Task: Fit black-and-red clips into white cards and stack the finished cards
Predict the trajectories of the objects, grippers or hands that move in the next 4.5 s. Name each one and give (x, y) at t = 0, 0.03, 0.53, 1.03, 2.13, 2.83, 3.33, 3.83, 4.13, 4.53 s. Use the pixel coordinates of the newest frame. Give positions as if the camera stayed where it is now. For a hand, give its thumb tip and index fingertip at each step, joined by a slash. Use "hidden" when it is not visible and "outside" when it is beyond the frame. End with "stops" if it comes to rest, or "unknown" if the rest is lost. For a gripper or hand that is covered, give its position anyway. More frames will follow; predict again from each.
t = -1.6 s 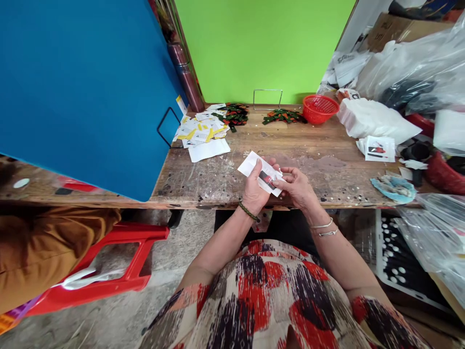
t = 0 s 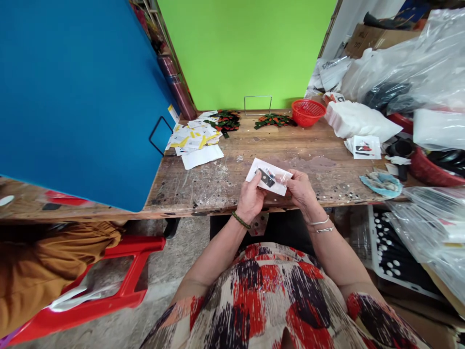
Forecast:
white pouch with card and black clip: (268, 177) (268, 177) (265, 175) (246, 159) (240, 138) (238, 138) (234, 142) (240, 149) stops
small red clip: hidden hidden hidden hidden hidden (307, 101) (258, 141) (254, 151) (254, 151) (261, 150)
left hand: (262, 171)/(264, 170) (263, 171)/(264, 171) (263, 168)/(262, 164) (243, 150)/(249, 152) (237, 138)/(244, 137) (235, 138)/(241, 137) (230, 136)/(238, 137) (234, 144)/(243, 144) stops
right hand: (273, 178)/(284, 181) (273, 179)/(283, 180) (271, 176)/(276, 176) (273, 163)/(275, 162) (299, 111)/(299, 112) (299, 99)/(304, 101) (256, 141)/(257, 149) (257, 152)/(257, 156) (258, 154)/(256, 157) (255, 151)/(261, 147)

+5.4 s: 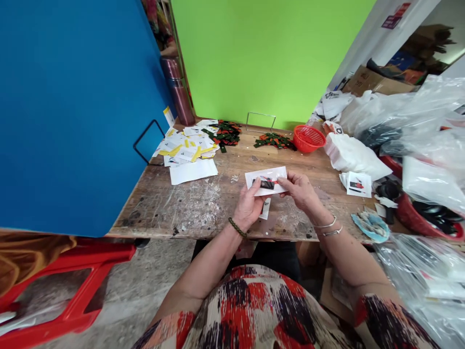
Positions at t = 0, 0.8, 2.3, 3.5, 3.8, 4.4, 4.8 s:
white pouch with card and black clip: (266, 181) (334, 192) (358, 194) stops
small red clip: (277, 182) (346, 192) hidden (364, 196) stops
white pouch with clear front: hidden hidden (201, 170) (227, 183) (241, 182) stops
left hand: (259, 176)/(260, 175) (282, 185)/(286, 178) (192, 174)/(197, 174) (242, 191)/(236, 187) stops
right hand: (275, 179)/(277, 182) (347, 190)/(349, 194) (310, 206)/(308, 202) (237, 188)/(240, 191) (237, 191)/(240, 197) (241, 191)/(240, 193) (242, 190)/(240, 192)

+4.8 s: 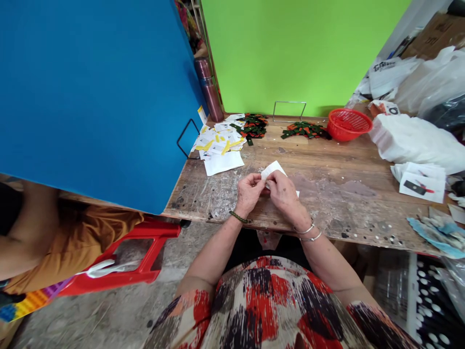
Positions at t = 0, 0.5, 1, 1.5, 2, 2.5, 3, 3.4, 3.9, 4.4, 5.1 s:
white card with black-and-red clip: (296, 195) (296, 195) (296, 195) (296, 195) (289, 199) (290, 199) (289, 198) (287, 198) (281, 197) (281, 193) (289, 205)
white pouch with clear front: (272, 173) (270, 169) (270, 165) (252, 183) (267, 192) (273, 196) (274, 196) (272, 196) (260, 196) (262, 196) (267, 180)
left hand: (270, 179)/(265, 179) (266, 179)/(262, 182) (265, 182)/(262, 188) (259, 172)/(262, 172) (282, 184)/(279, 185) (288, 191)/(287, 195) (290, 191)/(287, 197) (286, 190)/(284, 192) (274, 190)/(271, 191) (274, 190)/(272, 190) (273, 168)/(275, 172)
right hand: (269, 181)/(267, 183) (268, 182)/(265, 180) (268, 178)/(266, 176) (266, 184)/(258, 180) (299, 194)/(300, 191) (299, 191)/(297, 191) (295, 196)/(297, 182) (292, 194)/(291, 184) (289, 195)/(289, 182) (282, 194)/(284, 183) (284, 203)/(293, 197)

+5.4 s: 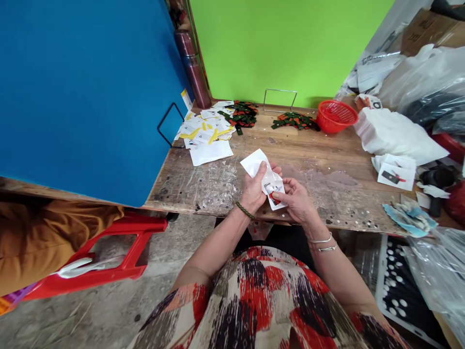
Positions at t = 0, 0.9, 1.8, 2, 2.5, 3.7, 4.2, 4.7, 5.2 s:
white card with black-and-red clip: (276, 196) (281, 192) (295, 193) (292, 199) (286, 206) (285, 207) (290, 224) (297, 196) (288, 198)
white pouch with clear front: (261, 172) (265, 170) (267, 168) (269, 169) (269, 167) (269, 171) (269, 171) (264, 169) (275, 173)
left hand: (267, 160)/(268, 162) (276, 164)/(273, 157) (271, 160)/(276, 160) (273, 161)/(278, 160) (273, 160)/(276, 158) (278, 167)/(284, 166) (281, 171)/(285, 166) (271, 165)/(278, 165) (280, 166)/(287, 166)
right hand: (271, 195)/(280, 184) (278, 190)/(284, 179) (289, 190)/(291, 182) (288, 197)/(284, 184) (282, 203)/(276, 185) (278, 205)/(275, 174) (283, 226)/(270, 183) (293, 189)/(307, 181) (285, 191)/(295, 185)

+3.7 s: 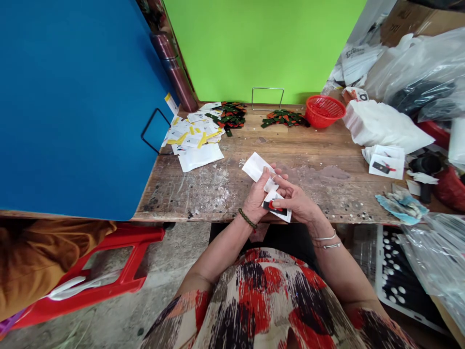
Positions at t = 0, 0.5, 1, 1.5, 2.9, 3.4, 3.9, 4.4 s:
white card with black-and-red clip: (278, 207) (284, 225) (289, 195) (281, 198) (279, 189) (282, 191) (282, 184) (282, 181)
white pouch with clear front: (260, 172) (260, 172) (255, 170) (267, 173) (265, 174) (270, 175) (276, 174) (277, 176)
left hand: (269, 167)/(275, 165) (272, 171)/(276, 166) (262, 165)/(269, 165) (271, 166)/(278, 165) (271, 169)/(278, 165) (275, 169)/(286, 169) (292, 184)/(291, 184) (298, 195)/(290, 190)
right hand: (271, 206)/(267, 174) (276, 228)/(262, 183) (285, 188)/(299, 179) (277, 191)/(288, 184) (281, 191)/(289, 180) (287, 191)/(290, 177) (289, 187)/(297, 175) (291, 183)/(298, 177)

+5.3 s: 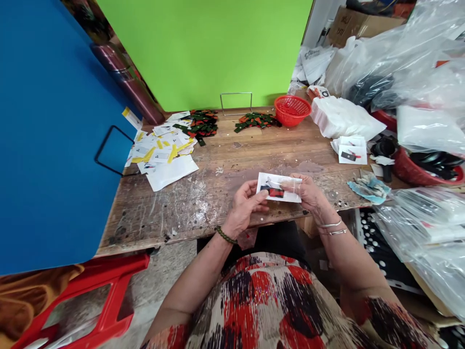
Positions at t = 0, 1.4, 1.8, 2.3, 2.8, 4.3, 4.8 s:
white pouch with clear front: (279, 188) (357, 147) (352, 148) (348, 147) (346, 141) stops
left hand: (272, 192)/(266, 185) (349, 148)/(353, 147) (340, 145)/(344, 141) (340, 144)/(341, 141) (347, 150)/(346, 135) (342, 151)/(344, 138) (345, 150)/(337, 137)
right hand: (278, 189)/(292, 188) (362, 149)/(361, 152) (357, 163)/(360, 145) (351, 161)/(354, 145) (348, 152)/(351, 140) (354, 153)/(359, 138) (352, 143)/(352, 142)

